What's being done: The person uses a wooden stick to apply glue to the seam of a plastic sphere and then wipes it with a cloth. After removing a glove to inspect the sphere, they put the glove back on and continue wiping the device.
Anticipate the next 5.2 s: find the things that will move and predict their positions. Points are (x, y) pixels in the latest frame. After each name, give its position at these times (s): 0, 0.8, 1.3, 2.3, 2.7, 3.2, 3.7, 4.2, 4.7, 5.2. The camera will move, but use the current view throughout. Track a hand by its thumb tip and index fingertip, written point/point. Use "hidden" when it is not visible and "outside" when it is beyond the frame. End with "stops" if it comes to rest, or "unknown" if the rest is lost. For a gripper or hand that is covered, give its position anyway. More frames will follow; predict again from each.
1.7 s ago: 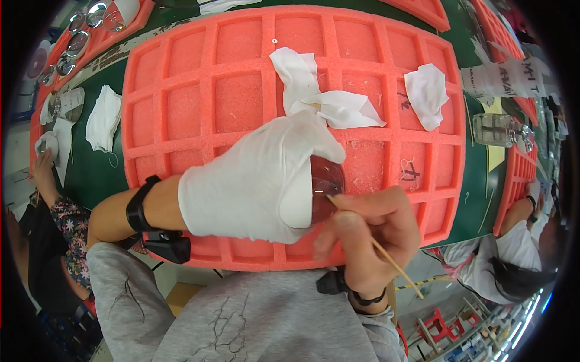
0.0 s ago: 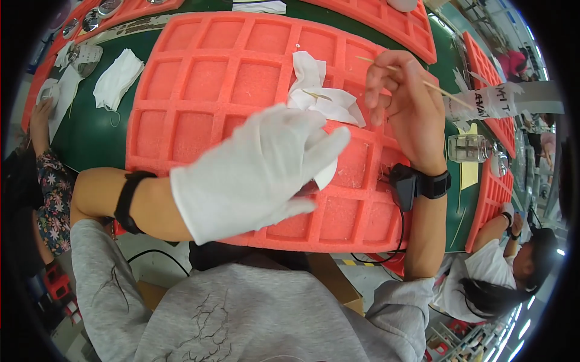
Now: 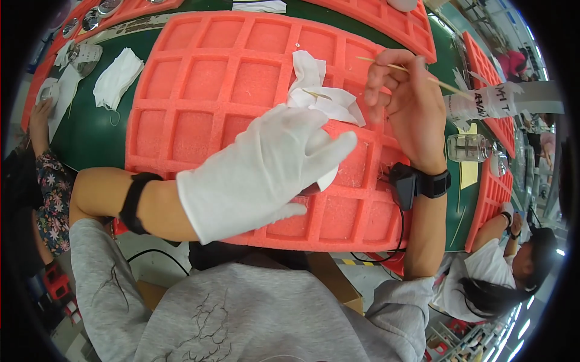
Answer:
white and clear plastic sphere: (308, 165) (315, 162) (317, 171) (314, 171) (314, 169) (314, 171) (310, 175) (308, 171) (318, 171) (317, 173)
thin wooden stick: (419, 75) (347, 74) (351, 32) (383, 32) (375, 36) (376, 35) (332, 96) (354, 69) (393, 42) (394, 44)
left hand: (303, 190)/(332, 152) (314, 189)/(320, 164) (312, 189)/(307, 180) (316, 184)/(315, 175) (314, 186)/(311, 178) (308, 196)/(303, 181) (297, 199)/(292, 182) (304, 189)/(297, 170) (305, 190)/(308, 168) (313, 194)/(320, 174)
right hand: (413, 57)/(376, 63) (402, 28)/(381, 92) (373, 11)/(356, 96) (409, 34)/(370, 113) (364, 30)/(335, 110) (381, 38)/(348, 112) (383, 38)/(355, 107) (371, 47)/(346, 111) (397, 46)/(350, 110) (395, 53)/(351, 116)

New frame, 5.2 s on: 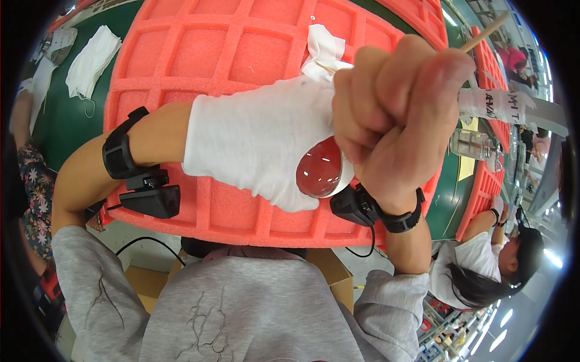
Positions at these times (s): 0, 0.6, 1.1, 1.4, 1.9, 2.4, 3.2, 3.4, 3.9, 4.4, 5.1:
white and clear plastic sphere: (324, 167) (315, 169) (315, 158) (316, 160) (319, 157) (320, 152) (314, 158) (317, 159) (313, 158) (305, 159) (302, 159)
thin wooden stick: (460, 52) (418, 100) (476, 69) (474, 72) (421, 88) (396, 87) (375, 84) (387, 79) (381, 93) (384, 119) (390, 149)
left hand: (318, 191)/(325, 168) (309, 204)/(317, 176) (306, 202)/(323, 169) (311, 197)/(324, 171) (307, 199)/(318, 168) (301, 195)/(336, 137) (298, 205)/(320, 158) (308, 203)/(338, 157) (301, 210)/(321, 167) (302, 192)/(322, 155) (294, 199)/(336, 144)
right hand: (468, 70)/(384, 118) (455, 74)/(381, 115) (445, 66)/(392, 103) (457, 113)/(367, 129) (437, 61)/(366, 104) (356, 87)/(344, 115) (356, 83)/(348, 115) (357, 94)/(347, 120) (349, 115)/(340, 130) (328, 150)/(329, 152) (309, 184)/(330, 170)

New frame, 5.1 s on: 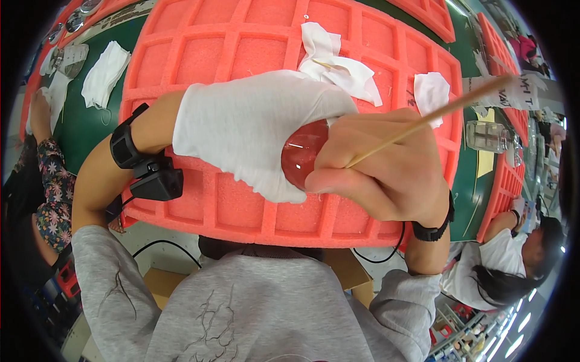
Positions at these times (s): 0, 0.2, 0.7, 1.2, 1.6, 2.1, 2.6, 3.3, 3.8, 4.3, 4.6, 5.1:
white and clear plastic sphere: (309, 156) (309, 154) (315, 154) (316, 157) (325, 158) (330, 161) (324, 156) (327, 153) (325, 157) (333, 159) (335, 162) (334, 164)
thin wooden stick: (394, 139) (394, 153) (398, 169) (460, 96) (435, 98) (428, 108) (480, 110) (452, 107) (440, 107) (402, 69) (397, 57) (379, 53)
left hand: (301, 196)/(343, 140) (299, 194)/(337, 142) (298, 191)/(339, 138) (341, 147)/(346, 142) (325, 195)/(349, 133) (314, 195)/(346, 135) (318, 184)/(362, 137) (309, 183)/(350, 137) (317, 191)/(345, 146) (322, 193)/(339, 148) (317, 191)/(335, 157) (321, 188)/(327, 158)
right hand: (311, 179)/(334, 164) (313, 182)/(337, 164) (325, 177)/(343, 172) (433, 78)/(410, 91) (409, 102)/(389, 117) (365, 133)/(362, 143) (488, 88)/(449, 97) (424, 99)/(403, 116) (405, 110)/(383, 133) (382, 64)/(362, 111) (366, 54)/(353, 105) (348, 57)/(346, 108)

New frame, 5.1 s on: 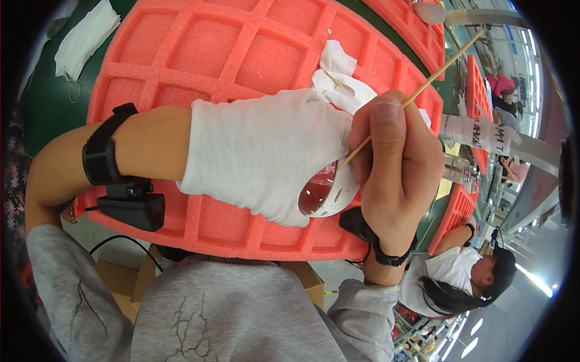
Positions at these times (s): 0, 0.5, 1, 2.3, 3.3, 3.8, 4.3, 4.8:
white and clear plastic sphere: (327, 186) (323, 188) (317, 189) (319, 173) stops
thin wooden stick: (408, 102) (414, 115) (405, 150) (427, 136) (433, 130) (429, 126) (423, 122) (412, 137)
left hand: (308, 205)/(317, 176) (303, 205)/(305, 175) (299, 212)/(309, 177) (359, 130)/(351, 126) (337, 131)/(332, 133) (330, 136)/(325, 138) (342, 132)/(339, 130) (347, 128)/(324, 135)
right hand: (384, 100)/(357, 139) (365, 117)/(345, 147) (342, 135)/(335, 154) (389, 113)/(353, 76) (409, 115)/(383, 114) (409, 110)/(381, 127) (405, 108)/(377, 100) (365, 127)/(361, 114)

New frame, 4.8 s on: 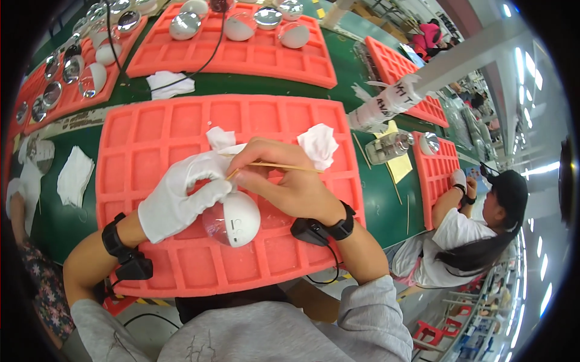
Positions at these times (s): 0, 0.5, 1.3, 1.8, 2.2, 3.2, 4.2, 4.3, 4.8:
thin wooden stick: (272, 165) (306, 143) (355, 115) (356, 146) (352, 153) (266, 168) stops
left hand: (227, 186)/(223, 196) (223, 184)/(209, 198) (234, 259)/(250, 200) (234, 258)/(250, 200) (235, 258)/(250, 201) (237, 254)/(252, 199) (230, 242)/(246, 192) (229, 241)/(246, 192) (232, 245)/(242, 187)
right hand: (243, 177)/(235, 172) (368, 129)/(376, 137) (338, 106)/(318, 112) (417, 171)/(361, 205) (416, 193)/(354, 219) (328, 227)/(325, 200) (405, 345)/(361, 352) outside outside

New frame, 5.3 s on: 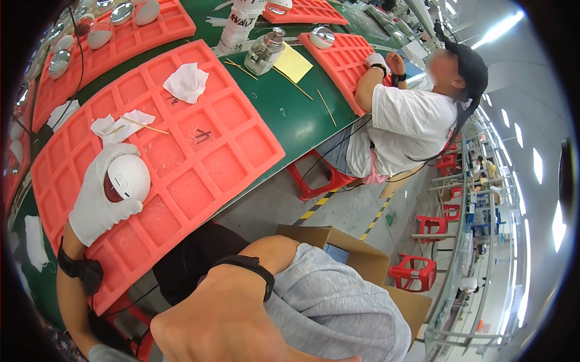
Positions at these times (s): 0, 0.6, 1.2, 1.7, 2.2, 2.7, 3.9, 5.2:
white and clear plastic sphere: (127, 179) (130, 178) (130, 178) (126, 176) (53, 220) stops
left hand: (143, 208)/(131, 153) (144, 209)/(135, 154) (144, 210)/(135, 155) (138, 202)/(131, 151) (104, 174)/(74, 158) (96, 125)/(81, 110) (28, 153)/(20, 140) (44, 177)/(27, 155)
right hand: outside (318, 197)/(281, 241) (306, 186)/(267, 233) (311, 200)/(255, 242) (86, 169)/(127, 163) (127, 98)/(122, 89) unknown

